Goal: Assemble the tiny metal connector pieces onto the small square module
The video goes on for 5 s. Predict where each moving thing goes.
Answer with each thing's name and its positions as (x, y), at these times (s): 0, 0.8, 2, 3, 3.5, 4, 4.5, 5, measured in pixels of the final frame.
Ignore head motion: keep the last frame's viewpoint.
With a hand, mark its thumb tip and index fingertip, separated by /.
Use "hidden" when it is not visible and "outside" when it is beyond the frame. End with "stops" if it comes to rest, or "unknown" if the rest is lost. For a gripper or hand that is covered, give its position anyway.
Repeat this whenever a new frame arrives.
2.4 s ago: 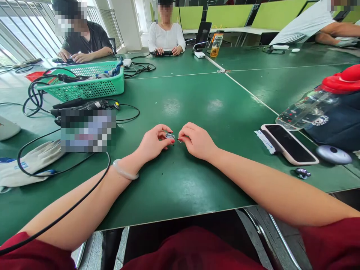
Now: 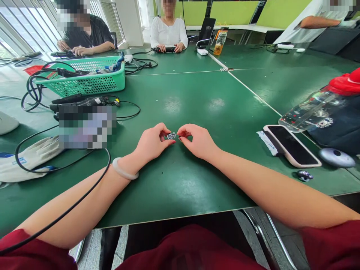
small square module: (171, 136) (172, 137) (172, 135) (173, 138) stops
left hand: (174, 141)/(168, 136) (174, 142)/(169, 137) (179, 142)/(169, 136) (178, 144)/(171, 137) (180, 148)/(172, 140) (180, 148)/(172, 140) (180, 148)/(172, 141) (180, 144)/(172, 139)
right hand: (182, 138)/(178, 137) (183, 137)/(182, 139) (180, 135)/(174, 137) (187, 135)/(186, 140) (183, 136)/(181, 140) (179, 138)/(178, 141) (179, 136)/(180, 139) (179, 140)/(175, 139)

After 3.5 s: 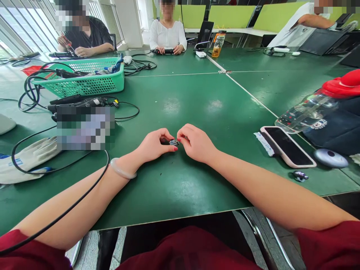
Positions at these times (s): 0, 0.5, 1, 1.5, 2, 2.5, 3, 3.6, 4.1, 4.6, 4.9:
right hand: (181, 137)/(179, 141) (178, 139)/(176, 142) (178, 138)/(179, 140) (178, 141)/(174, 140) (177, 143)/(174, 145) (176, 142)/(174, 144) (175, 144)/(177, 143) (178, 139)/(179, 138) (179, 140)/(180, 144) (180, 140)/(181, 144) (180, 137)/(180, 141)

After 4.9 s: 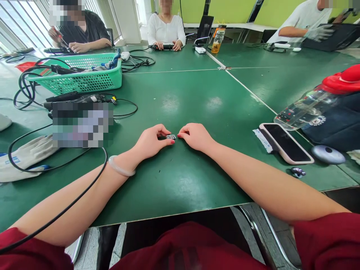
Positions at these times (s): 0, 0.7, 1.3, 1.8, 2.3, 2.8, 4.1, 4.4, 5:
small square module: (170, 137) (171, 137) (171, 138) (171, 137) (170, 133) (166, 130) (128, 124) (135, 125) (152, 127)
left hand: (175, 142)/(169, 136) (175, 141)/(169, 136) (174, 143)/(169, 136) (176, 143)/(169, 137) (175, 138)/(168, 133) (170, 131)/(168, 126) (130, 126)/(131, 122) (129, 121)/(131, 120) (166, 122)/(169, 122)
right hand: (179, 134)/(179, 138) (179, 134)/(179, 137) (183, 135)/(182, 138) (178, 134)/(177, 138) (175, 135)/(174, 133) (172, 136)/(173, 128) (174, 147)/(168, 148) (177, 145)/(170, 149) (172, 145)/(173, 128)

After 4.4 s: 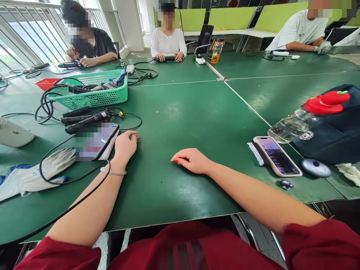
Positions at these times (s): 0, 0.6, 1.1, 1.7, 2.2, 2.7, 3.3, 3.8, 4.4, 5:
small square module: (140, 139) (155, 141) (169, 143) (173, 143) (176, 145) (167, 140) (174, 145) (175, 147) (172, 144) (169, 141)
left hand: (136, 136)/(136, 134) (168, 138)/(171, 138) (168, 139)/(173, 138) (176, 145)/(178, 140) (180, 150)/(181, 142) (172, 142)/(173, 139) (176, 148)/(178, 142) (178, 150)/(178, 144) (174, 146)/(173, 140) (171, 143)/(170, 137)
right hand: (177, 159)/(172, 162) (173, 158)/(174, 142) (177, 151)/(176, 152) (179, 142)/(180, 143) (178, 145)/(179, 146) (178, 151)/(176, 151) (185, 144)/(184, 147) (183, 144)/(181, 149) (179, 148)/(176, 149) (176, 151)/(176, 152)

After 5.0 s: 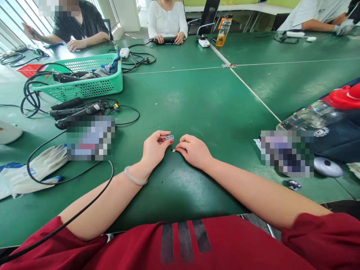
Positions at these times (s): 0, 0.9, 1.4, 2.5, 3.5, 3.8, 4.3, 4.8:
small square module: (169, 138) (176, 144) (174, 141) (175, 142) (174, 139) (174, 139) (176, 142) (178, 146)
left hand: (171, 140)/(170, 134) (178, 147)/(177, 140) (176, 144)/(175, 137) (181, 145)/(178, 139) (177, 140)/(174, 136) (177, 141)/(175, 137) (179, 147)/(177, 141) (182, 152)/(179, 146)
right hand: (177, 148)/(176, 150) (182, 141)/(179, 144) (181, 142)/(178, 144) (180, 142)/(178, 141) (178, 146)/(179, 150) (179, 152)/(179, 152) (185, 148)/(186, 151) (182, 144)/(183, 147)

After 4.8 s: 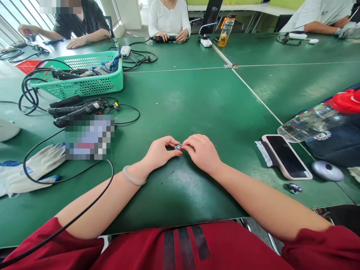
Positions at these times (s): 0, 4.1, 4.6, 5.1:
small square module: (178, 147) (159, 136) (160, 137) (162, 137)
left hand: (182, 153)/(180, 146) (161, 132)/(162, 129) (162, 133)/(163, 130) (163, 134)/(165, 132)

